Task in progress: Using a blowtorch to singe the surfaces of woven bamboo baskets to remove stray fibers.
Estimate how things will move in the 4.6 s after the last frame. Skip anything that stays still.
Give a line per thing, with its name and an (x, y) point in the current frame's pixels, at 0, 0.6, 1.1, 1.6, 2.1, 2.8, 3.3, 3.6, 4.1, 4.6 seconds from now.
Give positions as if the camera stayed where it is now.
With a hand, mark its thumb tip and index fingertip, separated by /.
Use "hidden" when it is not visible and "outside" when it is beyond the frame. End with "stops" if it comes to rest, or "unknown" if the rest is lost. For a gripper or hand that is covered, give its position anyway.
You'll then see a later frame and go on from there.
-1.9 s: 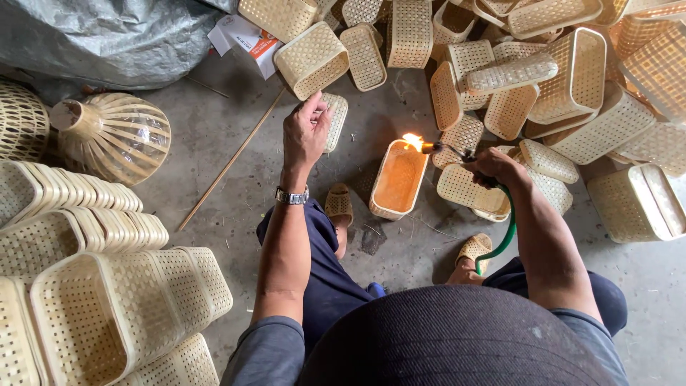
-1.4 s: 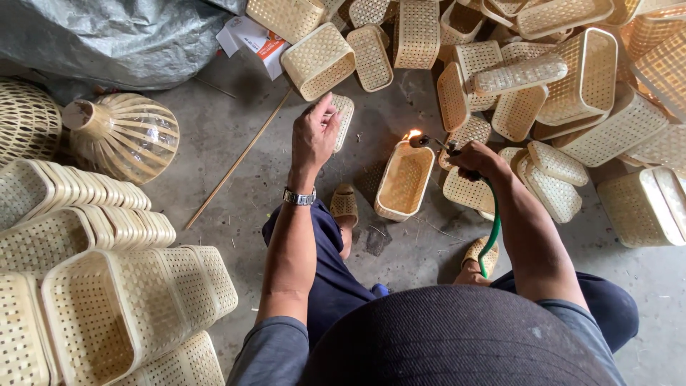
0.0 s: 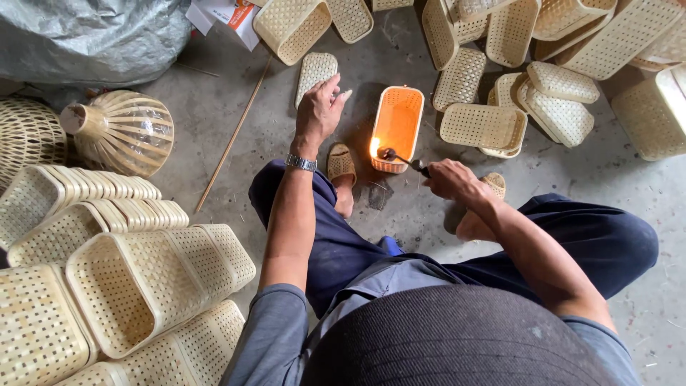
blowtorch with green hose: (411, 163) (401, 157) (446, 161) (448, 126) (410, 110) (419, 122) (434, 119) (437, 125) (449, 105) (448, 92)
rectangular woven bamboo basket: (397, 129) (397, 129) (397, 129) (397, 129) (388, 127) (377, 123) (390, 87) (408, 83) (417, 86) (403, 83)
left hand: (348, 91)/(338, 73) (351, 95)/(342, 79) (354, 95)/(344, 78) (372, 144)/(366, 137) (382, 175)/(383, 157) (371, 167)/(368, 166) (363, 142)/(360, 141) (363, 134)/(360, 133) (370, 136)/(367, 133) (367, 135)/(365, 138)
right hand: (424, 182)/(432, 180) (413, 175)/(423, 174) (455, 184)/(467, 183) (454, 145)/(464, 149) (422, 125)/(426, 126) (424, 135)/(430, 132) (446, 137)/(453, 145) (453, 143)/(460, 151) (459, 131)/(465, 135) (463, 110)/(471, 121)

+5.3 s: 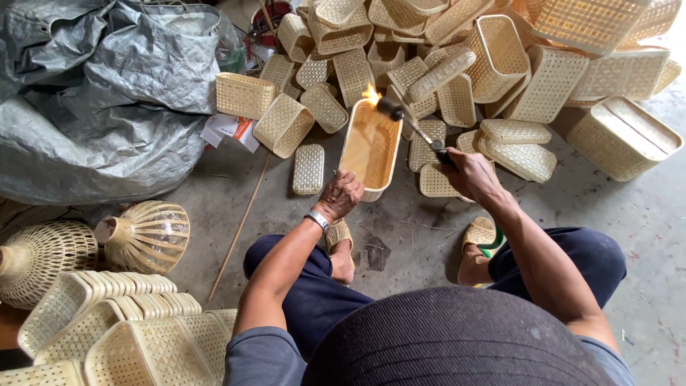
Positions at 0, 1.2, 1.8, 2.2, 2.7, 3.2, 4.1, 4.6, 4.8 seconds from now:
blowtorch with green hose: (424, 136) (442, 156) (447, 155) (442, 158) (451, 150) (461, 141) (445, 156) (435, 161) (440, 150)
rectangular woven bamboo basket: (370, 148) (340, 177) (327, 188) (326, 178) (318, 171) (311, 155) (314, 140) (313, 127) (315, 128)
left hand: (356, 190)/(354, 192) (307, 157)/(314, 153) (307, 154)/(304, 157) (287, 146)/(291, 152) (248, 152)/(257, 157) (250, 166)/(262, 158) (275, 168)/(280, 158) (273, 160)/(279, 148) (269, 161)/(275, 146)
right hand: (436, 165)/(446, 166) (472, 172)/(483, 186) (482, 168)/(494, 182) (472, 174)/(485, 187) (484, 168)/(493, 182) (495, 162)/(501, 177) (471, 177)/(481, 192) (460, 183)/(468, 194) (462, 176)/(473, 189)

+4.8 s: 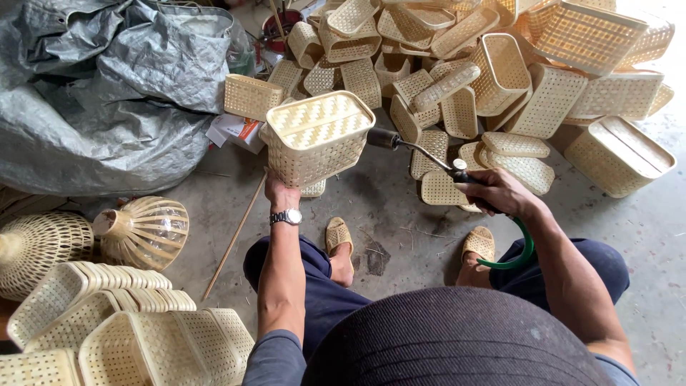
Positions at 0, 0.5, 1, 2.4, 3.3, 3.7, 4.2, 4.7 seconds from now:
blowtorch with green hose: (439, 163) (447, 161) (468, 161) (435, 147) (399, 171) (400, 164) (402, 165) (408, 166)
rectangular woven bamboo basket: (318, 136) (317, 135) (316, 167) (347, 177) (332, 165) (325, 151) (324, 141) (330, 142)
left hand: (271, 166)/(278, 151) (260, 157)/(269, 145) (250, 143)/(262, 147) (317, 169)/(325, 172) (307, 170)/(312, 165) (295, 166)/(300, 159) (294, 170)/(292, 158) (301, 176)/(302, 166)
right hand: (459, 189)/(469, 202) (474, 190)/(476, 200) (494, 175)/(502, 191) (462, 159)/(461, 163) (425, 190)/(434, 188) (424, 191)/(429, 192) (427, 194)/(435, 202) (430, 192)/(442, 201)

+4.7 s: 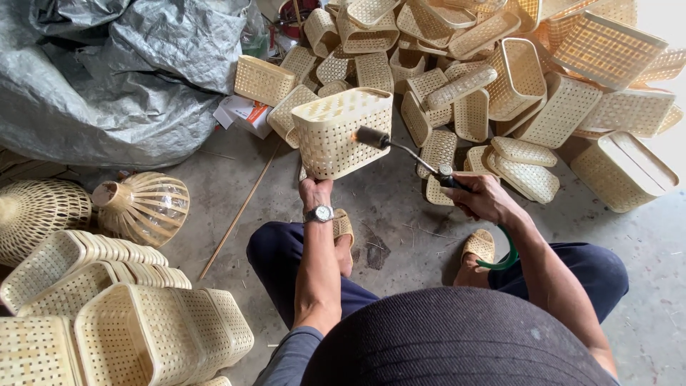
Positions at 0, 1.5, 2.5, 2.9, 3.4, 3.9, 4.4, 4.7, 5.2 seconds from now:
blowtorch with green hose: (423, 163) (461, 152) (451, 137) (438, 144) (473, 141) (458, 162) (426, 186) (418, 175) (407, 133)
rectangular woven bamboo basket: (342, 133) (352, 157) (401, 167) (420, 189) (367, 176) (340, 156) (340, 143) (328, 131) (228, 158)
left hand: (310, 165)/(311, 155) (348, 155)/(353, 150) (435, 208)/(430, 210) (417, 171)/(399, 176) (324, 172)/(324, 175) (306, 173)/(310, 176) (315, 174)/(327, 180) (308, 168)/(323, 171) (238, 205)/(245, 196)
right hand: (444, 191)/(454, 201) (486, 177)/(493, 190) (438, 177)/(464, 179) (453, 181)/(466, 174) (492, 169)/(501, 184) (479, 183)/(491, 199) (448, 203)/(456, 209) (438, 194)/(445, 195) (429, 161)/(441, 168)

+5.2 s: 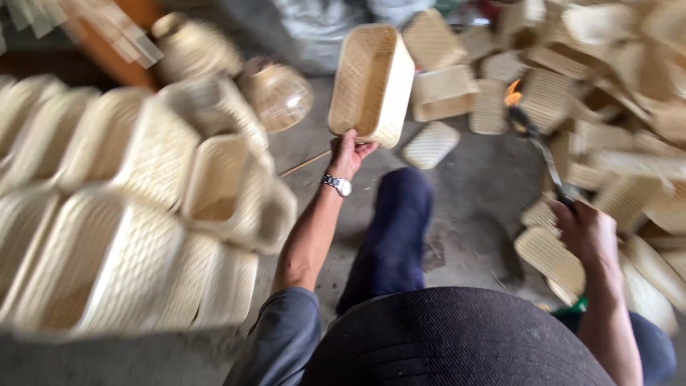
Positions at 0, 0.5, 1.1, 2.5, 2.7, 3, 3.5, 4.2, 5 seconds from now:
blowtorch with green hose: (551, 166) (532, 165) (527, 178) (559, 168) hidden hidden hidden outside outside
rectangular woven bamboo basket: (371, 86) (223, 116) (208, 165) (194, 165) (194, 165) (194, 165) (194, 165) (194, 165) hidden
left hand: (354, 128)/(363, 125) (207, 175)/(219, 173) (248, 222)/(220, 180) (268, 248)/(269, 258) (266, 262)/(277, 264) (257, 274)/(284, 273) (248, 255)/(272, 242) (333, 229)/(334, 229) (567, 242)/(568, 244)
right hand: (553, 204)/(557, 218) (537, 201)/(544, 210) (534, 213)/(543, 231) (560, 213)/(560, 225) unknown

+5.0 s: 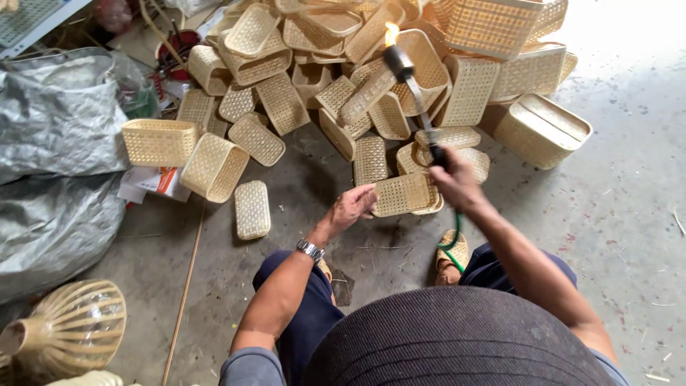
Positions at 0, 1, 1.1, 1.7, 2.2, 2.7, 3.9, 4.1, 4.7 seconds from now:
blowtorch with green hose: (422, 113) (327, 150) (328, 153) (324, 170) (314, 185) (318, 188) (333, 177) (358, 157) (462, 101)
rectangular woven bamboo basket: (421, 71) (421, 71) (424, 63) (392, 162) (370, 216) (343, 255) (373, 230) stops
left hand: (372, 196)/(378, 190) (350, 175)/(358, 173) (350, 177)/(359, 177) (347, 189)/(354, 187) (342, 204)/(346, 201) (342, 210)/(347, 211) (358, 196)/(361, 196) (380, 180)/(382, 178) (434, 193)/(427, 188)
right hand: (434, 166)/(433, 158) (421, 102)/(433, 78) (420, 112)/(430, 88) (398, 177)/(402, 182) (404, 205)/(397, 206) (374, 227)/(377, 230) (369, 184)/(360, 201) (381, 203)/(375, 178) (471, 146)/(483, 148)

